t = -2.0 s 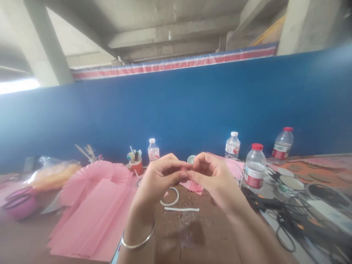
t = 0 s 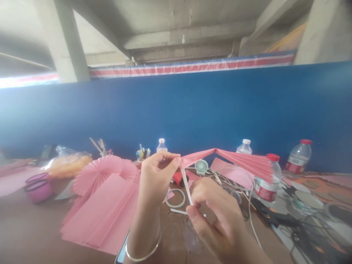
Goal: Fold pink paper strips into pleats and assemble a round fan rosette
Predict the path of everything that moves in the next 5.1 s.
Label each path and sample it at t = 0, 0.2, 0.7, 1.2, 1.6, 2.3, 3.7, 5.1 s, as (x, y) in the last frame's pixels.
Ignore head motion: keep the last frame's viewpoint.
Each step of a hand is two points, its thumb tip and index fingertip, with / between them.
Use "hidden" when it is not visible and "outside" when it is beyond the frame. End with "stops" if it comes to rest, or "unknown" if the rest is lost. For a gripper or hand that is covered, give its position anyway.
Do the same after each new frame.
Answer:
pleated pink paper strip: (215, 150) (215, 149) (218, 162) (221, 167) (223, 165) (223, 166) (220, 162) (210, 162)
white double-sided tape strip: (187, 187) (187, 188) (194, 177) (205, 170) (209, 170) (208, 171) (200, 166) (198, 166)
left hand: (179, 159)/(179, 160) (178, 159)/(178, 159) (182, 164)/(187, 164) (188, 161)/(192, 158) (197, 170)/(199, 163) (197, 175)/(200, 165) (184, 160)/(187, 153) (175, 158)/(178, 154)
right hand: (196, 209)/(198, 219) (197, 210)/(198, 222) (203, 188)/(219, 200) (210, 170)/(224, 182) (212, 168)/(224, 178) (212, 170)/(224, 177) (212, 168)/(213, 176) (214, 166)/(218, 173)

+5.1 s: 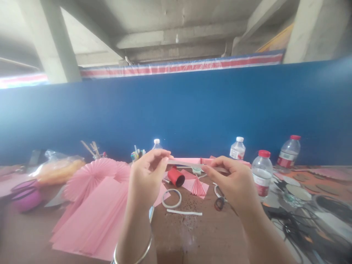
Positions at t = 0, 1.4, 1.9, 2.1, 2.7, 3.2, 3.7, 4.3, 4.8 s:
pleated pink paper strip: (201, 161) (185, 174) (162, 204) (166, 200) (163, 199) (165, 192) (163, 192) (163, 190) (165, 187)
white double-sided tape strip: (190, 166) (182, 175) (190, 177) (188, 177) (186, 181) (177, 181) (166, 193) (165, 192) (162, 181)
left hand: (166, 160)/(170, 155) (163, 152)/(163, 146) (166, 153)/(172, 153) (165, 152)/(170, 152) (167, 151)/(176, 155) (159, 150)/(165, 142) (149, 150)/(152, 144) (147, 151)/(150, 143) (148, 151)/(150, 142)
right hand: (206, 165)/(210, 173) (191, 177)/(197, 186) (197, 171)/(197, 184) (195, 176)/(194, 187) (198, 184)/(198, 195) (187, 185)/(184, 191) (175, 196)/(172, 199) (172, 192)/(167, 193) (170, 187)/(171, 194)

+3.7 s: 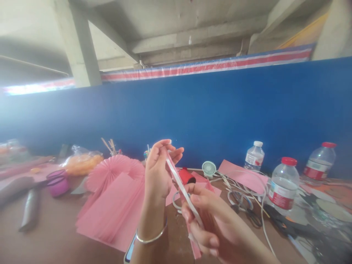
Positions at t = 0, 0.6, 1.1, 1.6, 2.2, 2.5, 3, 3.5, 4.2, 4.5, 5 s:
pleated pink paper strip: (181, 191) (179, 189) (181, 186) (184, 185) (174, 195) (175, 195) (179, 191) (179, 191) (181, 188) (183, 188) (190, 184)
white double-sided tape strip: (184, 192) (181, 191) (178, 179) (180, 177) (182, 181) (177, 185) (176, 184) (176, 182) (179, 181) (181, 182) (191, 182)
left hand: (167, 148)/(170, 143) (165, 149)/(167, 142) (165, 149)/(167, 141) (165, 149)/(166, 141) (163, 149)/(168, 143) (161, 149)/(166, 143) (162, 149)/(166, 144) (165, 149)/(169, 143) (171, 149)/(175, 144) (175, 150)/(179, 142) (200, 175)/(200, 157)
right hand: (193, 195)/(190, 199) (188, 192)/(183, 192) (185, 187)/(185, 193) (187, 184)/(187, 194) (190, 186)/(189, 199) (184, 192)/(181, 205) (182, 190)/(179, 201) (180, 189)/(179, 203) (183, 188)/(182, 205) (183, 188)/(183, 205) (194, 178)/(194, 196)

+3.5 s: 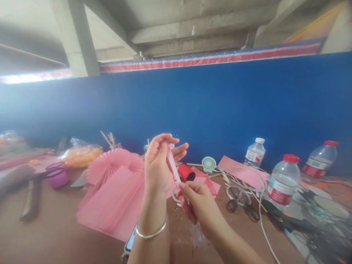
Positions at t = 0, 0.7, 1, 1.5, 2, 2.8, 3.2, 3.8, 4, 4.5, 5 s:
pleated pink paper strip: (179, 185) (182, 183) (184, 182) (191, 179) (191, 175) (200, 168) (197, 168) (196, 156) (193, 153) (184, 145) (183, 148)
white double-sided tape strip: (177, 176) (180, 175) (182, 176) (193, 177) (194, 172) hidden hidden (195, 168) (193, 163) (187, 157) (185, 158)
left hand: (167, 142)/(171, 136) (173, 143)/(177, 137) (177, 144)/(181, 136) (202, 170)/(202, 152) (197, 164)/(201, 152) (204, 166)/(210, 158) (198, 168)/(203, 166) (196, 156)/(198, 155) (192, 151)/(195, 151) (185, 146)/(186, 145) (183, 148)/(183, 145)
right hand: (181, 183)/(179, 197) (183, 182)/(182, 199) (184, 182)/(183, 199) (195, 172)/(195, 190) (198, 173)/(193, 183) (202, 170)/(200, 182) (199, 173)/(196, 180) (200, 177)/(194, 168) (201, 174)/(195, 170) (202, 175)/(196, 172) (204, 170)/(202, 170)

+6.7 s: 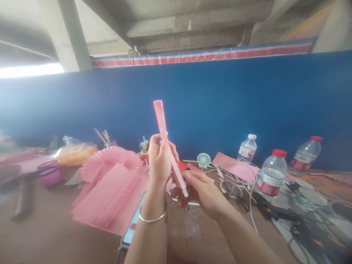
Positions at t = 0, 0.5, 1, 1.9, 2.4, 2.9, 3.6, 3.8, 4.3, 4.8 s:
pleated pink paper strip: (166, 142) (165, 141) (172, 145) (165, 146) (174, 141) (176, 146) (207, 188) (206, 190) (209, 164) (216, 175)
white double-sided tape strip: (170, 154) (169, 153) (173, 153) (168, 155) (177, 145) (179, 150) (207, 203) (208, 201) hidden hidden
left hand: (168, 140)/(167, 140) (168, 139)/(167, 141) (173, 140)/(171, 143) (166, 139)/(166, 142) (178, 141)/(182, 142) (171, 139)/(176, 140) (211, 169)/(210, 170) (206, 159)/(207, 158) (209, 154)/(208, 154) (212, 161)/(211, 162)
right hand: (186, 176)/(177, 180) (186, 191)/(177, 188) (187, 184)/(179, 181) (196, 188)/(193, 196) (186, 177)/(188, 182) (200, 170)/(206, 177) (209, 160)/(206, 160) (209, 161)/(206, 163) (218, 162)/(208, 157) (224, 165)/(215, 164)

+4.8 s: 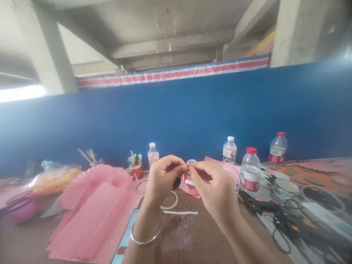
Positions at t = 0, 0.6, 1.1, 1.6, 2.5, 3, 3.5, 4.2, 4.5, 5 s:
pleated pink paper strip: (190, 178) (189, 181) (189, 183) (188, 182) (189, 183) (158, 162) (139, 166) (145, 166) (148, 167) (150, 169)
white double-sided tape strip: hidden (190, 186) (190, 188) (189, 186) (186, 170) (189, 169) hidden hidden hidden hidden
left hand: (186, 166)/(186, 168) (187, 171)/(187, 174) (187, 173)/(188, 176) (187, 172)/(186, 176) (173, 160)/(175, 161) (129, 157)/(129, 156) (110, 164)/(106, 164) (117, 160)/(115, 160) (120, 158)/(120, 158) (123, 152)/(134, 154)
right hand: (194, 169)/(188, 168) (195, 172)/(189, 175) (196, 174)/(191, 177) (195, 173)/(190, 175) (195, 163)/(194, 165) (213, 160)/(216, 160) unknown

